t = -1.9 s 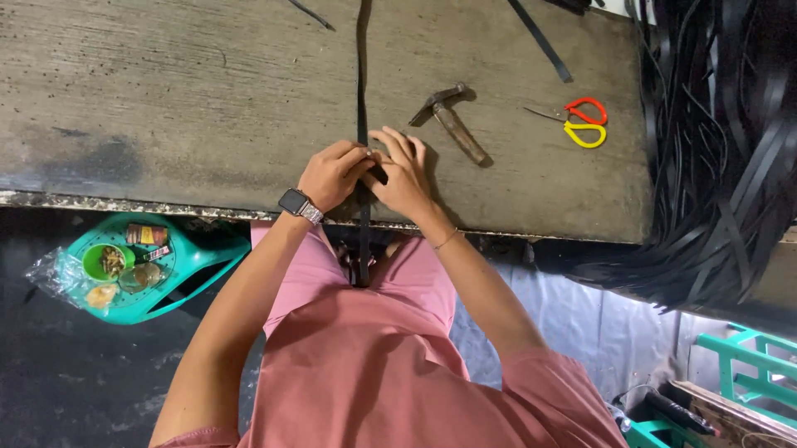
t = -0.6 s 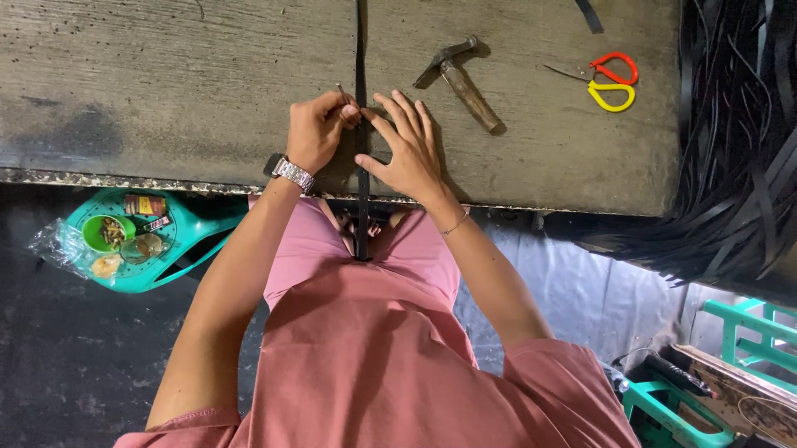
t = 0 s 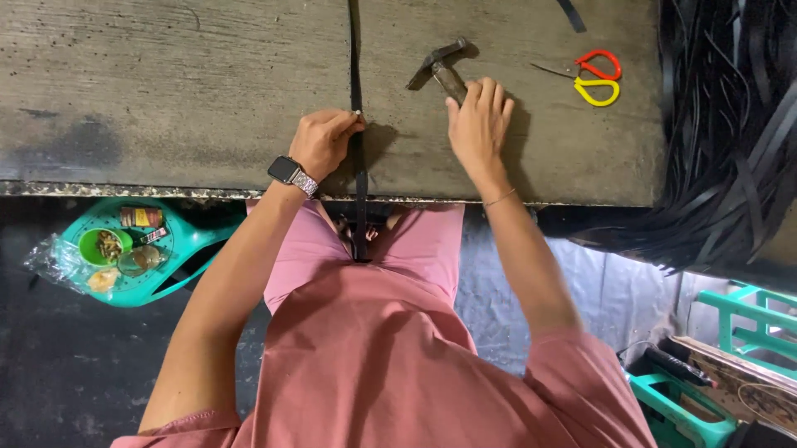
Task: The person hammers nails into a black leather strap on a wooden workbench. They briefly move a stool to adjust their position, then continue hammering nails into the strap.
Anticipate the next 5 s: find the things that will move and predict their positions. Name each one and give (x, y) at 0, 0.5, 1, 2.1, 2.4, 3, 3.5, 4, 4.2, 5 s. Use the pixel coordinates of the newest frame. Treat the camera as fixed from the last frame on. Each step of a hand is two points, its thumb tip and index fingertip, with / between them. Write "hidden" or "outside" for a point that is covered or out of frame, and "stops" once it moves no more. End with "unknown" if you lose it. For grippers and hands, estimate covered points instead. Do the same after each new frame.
hammer with wooden handle: (450, 81) (392, 131) (393, 161) (453, 103) (428, 112) (400, 134) (459, 83) (457, 92) stops
nail-like metal punch: (357, 117) (361, 119) hidden (366, 111) (354, 116) (357, 117) (357, 120) (328, 98) (314, 87) (336, 103)
left hand: (356, 119)/(356, 126) (361, 120)/(357, 125) (357, 116)/(362, 125) (360, 127)/(364, 116) (356, 125)/(350, 127) (356, 127)/(349, 131) (361, 131)/(350, 129) (336, 98)/(339, 105) (326, 91)/(331, 99) (345, 109)/(349, 113)
right hand: (447, 97)/(467, 85) (396, 149)/(410, 151) (401, 168)/(412, 181) (446, 119)/(453, 137) (421, 134)/(434, 150) (395, 173)/(414, 182) (449, 101)/(469, 85) (352, 146)/(361, 134) (354, 149)/(352, 119) (356, 156)/(353, 119)

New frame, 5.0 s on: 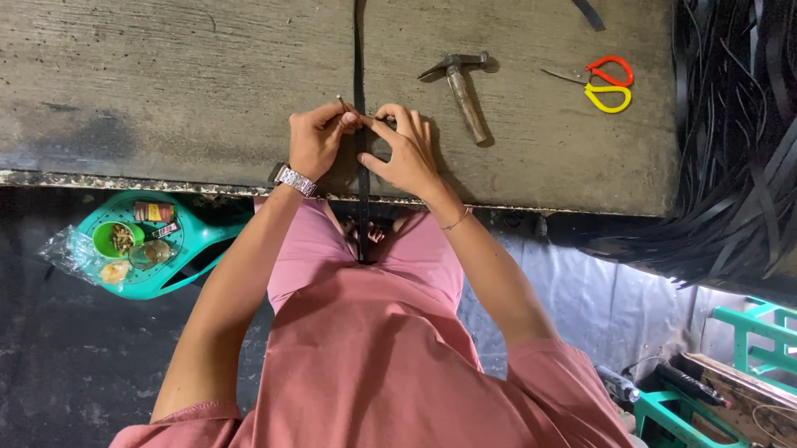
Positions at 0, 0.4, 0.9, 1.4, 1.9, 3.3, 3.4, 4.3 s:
hammer with wooden handle: (464, 96) (464, 96) (438, 103) (394, 132) (463, 82) (470, 87) stops
nail-like metal punch: (345, 106) (354, 111) (363, 120) (363, 124) (364, 121) (339, 89) (340, 89) (360, 107)
left hand: (354, 111)/(357, 116) (356, 118)/(358, 123) (359, 125)/(360, 128) (360, 127)/(362, 130) (366, 130)/(363, 126) (345, 90)/(346, 103) (346, 91)/(346, 105) (356, 106)/(358, 118)
right hand: (363, 158)/(361, 121) (391, 132)/(404, 94) (428, 124)/(441, 123) (452, 177)/(452, 184) (457, 105)/(468, 86) (358, 145)/(360, 110) (358, 145)/(360, 109) (468, 107)/(484, 94)

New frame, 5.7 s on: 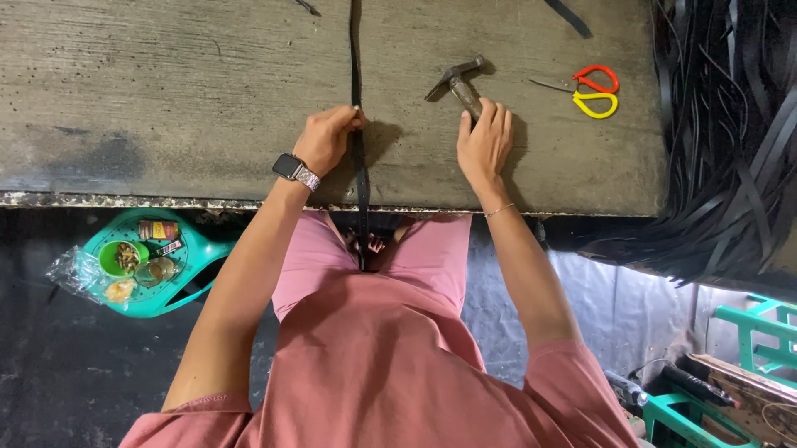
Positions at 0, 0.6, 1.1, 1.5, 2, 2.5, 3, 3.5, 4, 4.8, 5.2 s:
hammer with wooden handle: (464, 96) (393, 120) (429, 123) (470, 95) (423, 129) (441, 103) (455, 91) stops
nail-like metal punch: (357, 112) (362, 117) (365, 117) (360, 121) (362, 120) (365, 122) (363, 115) (323, 75) (333, 88) (339, 91) (343, 95)
left hand: (355, 116)/(355, 128) (361, 123)/(358, 128) (357, 123)/(357, 127) (361, 126)/(358, 129) (361, 126)/(359, 128) (361, 125)/(359, 126) (363, 130)/(362, 118) (337, 81)/(338, 95) (343, 94)/(344, 103) (345, 98)/(349, 106) (345, 102)/(349, 115)
right hand: (465, 115)/(479, 102) (399, 143)/(412, 142) (424, 145)/(433, 165) (462, 110)/(472, 117) (424, 151)/(431, 160) (437, 122)/(444, 136) (375, 139)/(374, 122) (360, 142)/(358, 113) (359, 144)/(355, 104) (359, 145)/(357, 104) (416, 112)/(435, 82)

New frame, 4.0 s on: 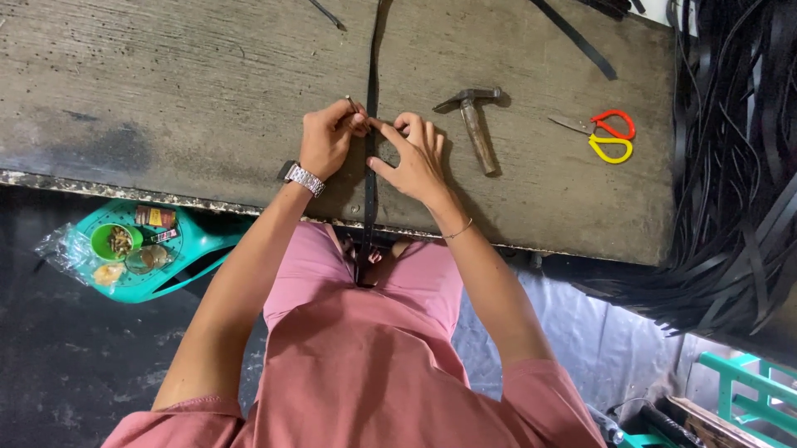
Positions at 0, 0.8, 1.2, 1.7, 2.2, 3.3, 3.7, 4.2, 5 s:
hammer with wooden handle: (477, 128) (477, 128) (477, 128) (475, 124) (429, 133) (519, 101) (402, 145) (478, 105) (465, 119)
nail-like metal punch: (352, 105) (362, 108) (370, 120) (362, 135) (368, 139) (369, 145) (366, 135) (370, 145) (327, 97)
left hand: (361, 112)/(362, 121) (363, 115)/(366, 124) (362, 119)/(365, 132) (360, 122)/(368, 133) (367, 126)/(371, 134) (374, 130)/(374, 131) (374, 129)/(374, 131) (378, 133)/(375, 130) (333, 99)/(322, 99)
right hand: (371, 162)/(372, 122) (371, 164)/(374, 123) (432, 138)/(456, 112) (474, 136)/(489, 132) (418, 151)/(428, 143) (500, 134)/(490, 148) (418, 161)/(419, 179) (466, 123)/(485, 116) (372, 154)/(371, 126)

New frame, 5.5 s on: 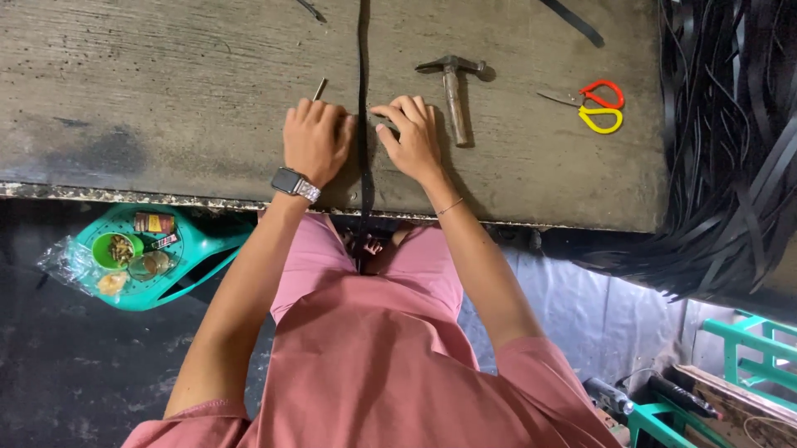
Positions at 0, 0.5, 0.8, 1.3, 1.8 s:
left hand: (348, 118)/(340, 112) (359, 102)/(358, 107) (357, 99)/(358, 101) (366, 108)/(370, 105) (376, 106)/(383, 92)
right hand: (377, 128)/(372, 114) (376, 129)/(378, 124) (367, 153)/(374, 153) (381, 157)/(383, 158) (393, 196)/(385, 181)

